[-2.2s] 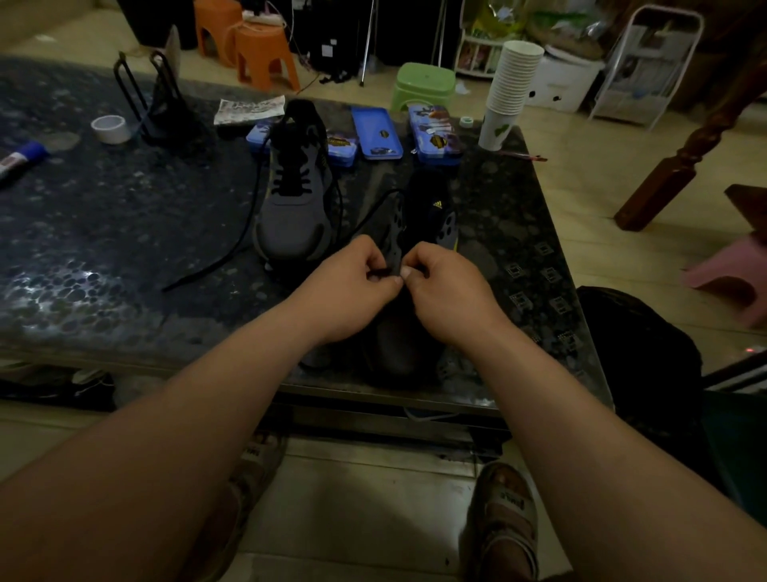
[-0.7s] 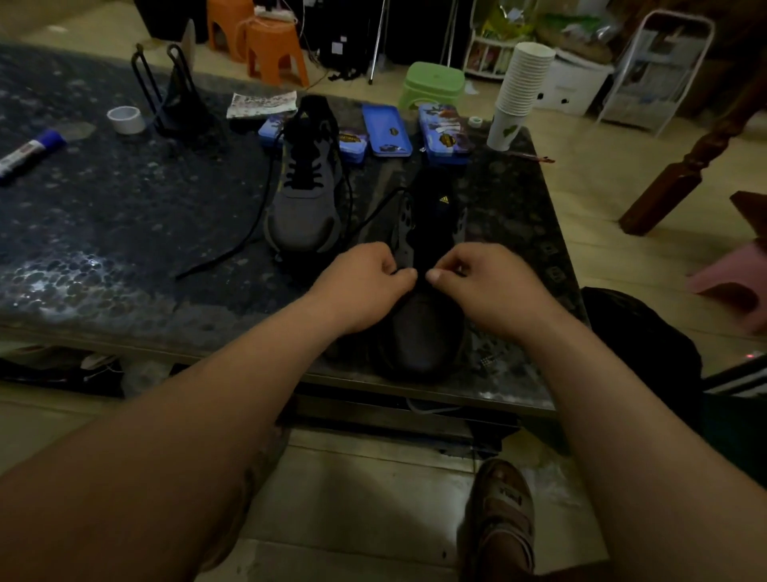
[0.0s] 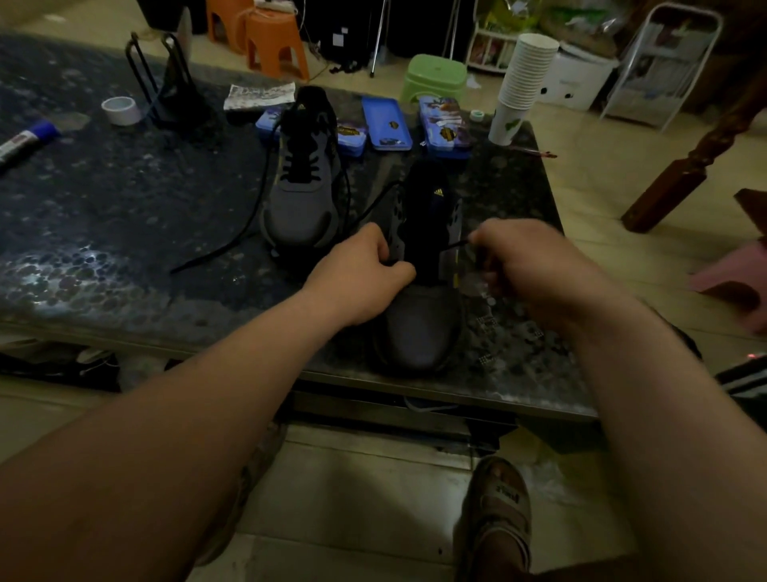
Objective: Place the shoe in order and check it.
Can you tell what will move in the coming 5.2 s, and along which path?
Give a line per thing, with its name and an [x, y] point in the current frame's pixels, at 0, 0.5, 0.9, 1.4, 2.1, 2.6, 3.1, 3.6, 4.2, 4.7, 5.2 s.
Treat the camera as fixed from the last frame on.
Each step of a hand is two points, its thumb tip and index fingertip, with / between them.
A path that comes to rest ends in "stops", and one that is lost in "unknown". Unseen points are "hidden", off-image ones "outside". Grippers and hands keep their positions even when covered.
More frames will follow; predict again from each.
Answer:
black shoelace: [446, 248] [424, 254] [416, 254] [428, 257] [427, 263] [411, 262] [421, 266] [409, 257] [459, 269] [419, 238] [388, 235]
left hand: [411, 267]/[387, 263] [409, 270]/[387, 268] [405, 267]/[381, 273] [408, 264]/[382, 281] [408, 269]/[383, 278] [389, 260]/[382, 277] [386, 241]/[393, 264] [388, 245]/[399, 253] [411, 254]/[409, 234] [350, 200]/[351, 206] [314, 188]/[317, 196]
right hand: [471, 235]/[473, 259] [441, 250]/[433, 238] [427, 246]/[421, 255] [440, 247]/[438, 249] [465, 256]/[468, 257] [422, 251]/[422, 256] [439, 248]/[439, 254] [415, 257]/[414, 260] [455, 235]/[451, 253] [507, 221]/[503, 237] [451, 214]/[447, 216]

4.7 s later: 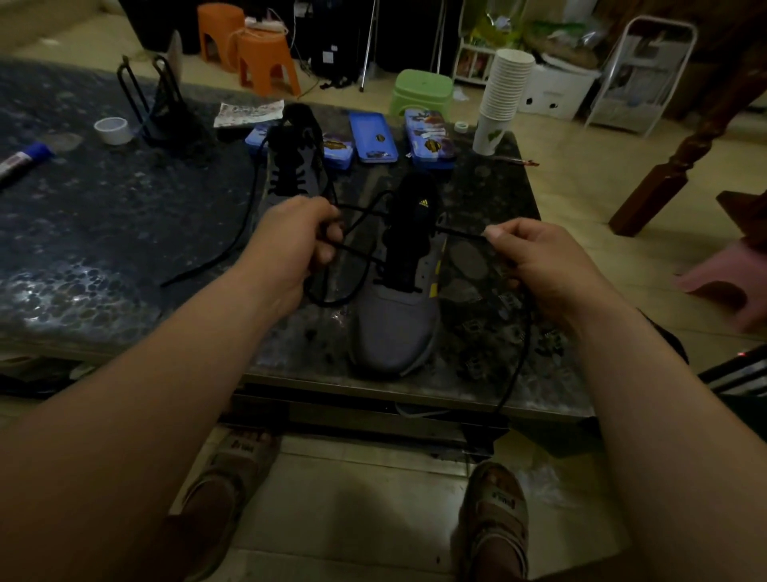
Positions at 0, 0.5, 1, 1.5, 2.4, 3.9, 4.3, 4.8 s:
grey and black sneaker: [401, 278] [401, 278] [395, 277] [415, 221] [412, 228] [412, 279] [411, 301] [409, 294]
black shoelace: [401, 246] [371, 244] [364, 239] [444, 218] [458, 251] [443, 307] [432, 313] [417, 321]
left hand: [333, 212]/[334, 218] [298, 201]/[302, 209] [334, 202]/[342, 213] [455, 261]/[445, 252] [477, 268]/[462, 260] [392, 265]/[402, 285] [439, 260]/[437, 258] [430, 241]/[425, 248]
right hand: [485, 228]/[483, 243] [431, 223]/[428, 225] [405, 238]/[408, 245] [480, 207]/[475, 211] [455, 243]/[468, 228] [515, 235]/[507, 229] [451, 232]/[453, 216] [445, 235]/[439, 233]

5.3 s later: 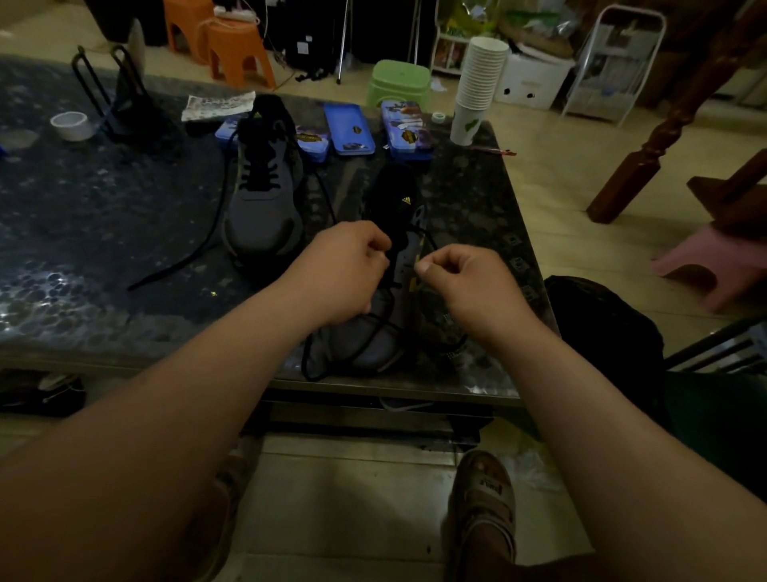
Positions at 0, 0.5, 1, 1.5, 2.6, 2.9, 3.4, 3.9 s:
black shoelace: [389, 306] [388, 312] [377, 320] [378, 319] [353, 319] [357, 289] [380, 310] [371, 292]
left hand: [377, 250]/[390, 245] [379, 272]/[392, 284] [387, 273]/[391, 286] [391, 261]/[401, 271] [368, 222]/[368, 241] [313, 198]/[321, 196] [390, 271]/[387, 268] [334, 236]/[344, 249]
right hand: [420, 262]/[417, 272] [420, 267]/[416, 281] [418, 264]/[424, 273] [406, 267]/[407, 279] [386, 275]/[410, 273] [389, 280]/[411, 283] [416, 254]/[407, 272] [419, 260]/[413, 277]

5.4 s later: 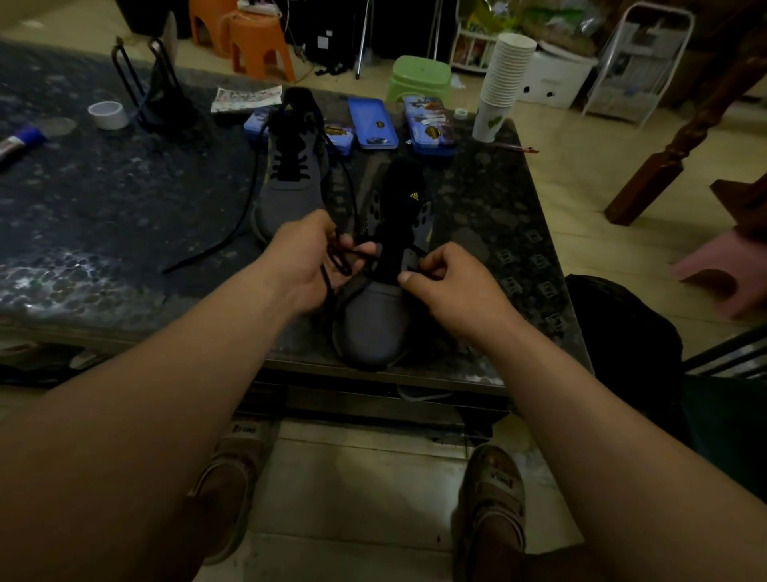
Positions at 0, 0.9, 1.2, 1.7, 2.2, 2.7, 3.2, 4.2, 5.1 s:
black shoelace: [366, 262] [361, 263] [396, 277] [380, 282] [381, 283] [395, 278] [363, 276] [381, 253] [356, 250]
left hand: [342, 228]/[347, 226] [347, 216]/[358, 214] [391, 262]/[385, 258] [376, 230]/[367, 241] [391, 244]/[379, 244] [392, 253]/[381, 256] [331, 214]/[349, 248] [327, 165]/[310, 197] [268, 137]/[281, 102]
right hand: [401, 271]/[420, 269] [408, 248]/[418, 271] [428, 272]/[422, 269] [420, 243]/[411, 261] [417, 271]/[413, 277] [421, 267]/[413, 265] [396, 289]/[412, 269] [446, 187]/[452, 199] [440, 223]/[426, 217]

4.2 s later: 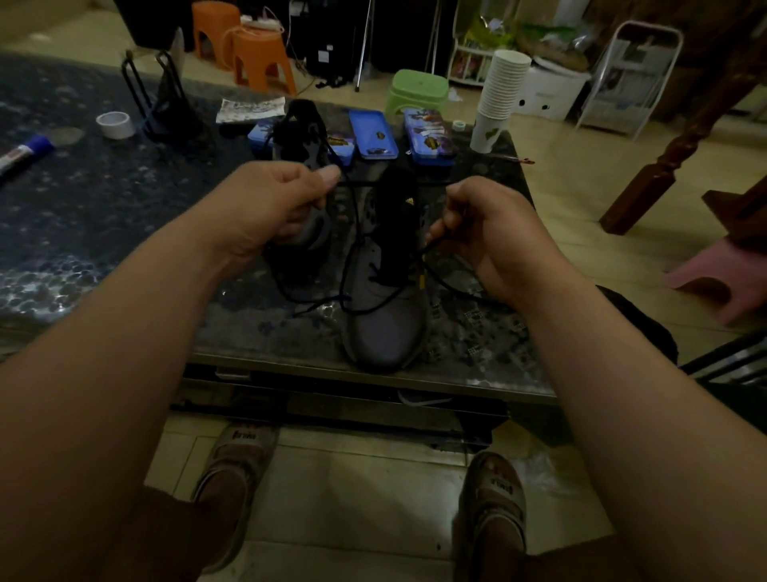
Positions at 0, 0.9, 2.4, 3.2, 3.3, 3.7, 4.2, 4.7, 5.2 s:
grey and black sneaker: [389, 270] [389, 270] [389, 270] [389, 270] [389, 270] [389, 270] [396, 237] [398, 269] [398, 269]
black shoelace: [383, 258] [359, 255] [346, 234] [370, 245] [371, 246] [382, 243] [350, 244] [356, 278] [339, 253]
left hand: [332, 173]/[315, 204] [276, 147]/[289, 114] [288, 152]/[255, 103] [280, 140]/[272, 118] [286, 136]/[272, 107] [264, 115]/[250, 89] [300, 118]/[251, 70] [281, 125]/[266, 83] [264, 111]/[243, 85]
right hand: [446, 195]/[452, 206] [440, 230]/[426, 224] [341, 318]/[310, 306] [488, 203]/[482, 208] [493, 201]/[487, 202] [544, 218]/[547, 199] [376, 283]/[390, 285] [246, 375]/[226, 351] [220, 302]/[229, 268]

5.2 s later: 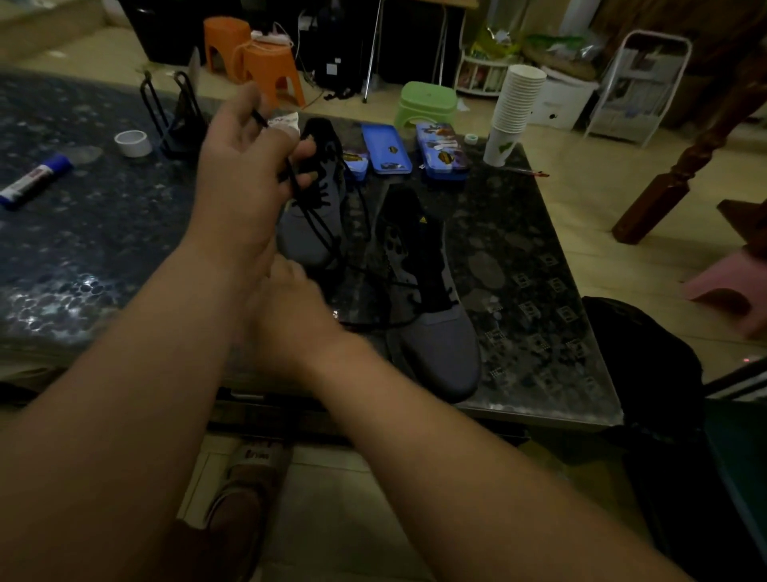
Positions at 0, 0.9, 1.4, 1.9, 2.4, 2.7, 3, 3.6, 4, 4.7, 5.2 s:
black shoelace: [360, 276] [391, 292] [365, 323] [390, 298] [395, 300] [394, 285] [404, 278] [403, 289] [402, 284] [432, 263] [430, 271]
left hand: [289, 137]/[267, 110] [345, 239]/[347, 249] [407, 217]/[420, 218] [384, 235]/[385, 245] [393, 252]/[391, 264] [381, 251]/[382, 261] [397, 256]/[394, 269] [400, 249]/[395, 260] [401, 254]/[395, 265] [414, 277]/[395, 274] [410, 258]/[382, 268]
right hand: [240, 326]/[249, 291] [489, 197]/[473, 197] [393, 244]/[382, 263] [445, 214]/[438, 217] [451, 257]/[448, 250] [439, 254]/[423, 254] [422, 271]/[409, 267] [422, 266]/[407, 263] [410, 264]/[406, 268] [461, 242]/[452, 247] [470, 232]/[464, 239]

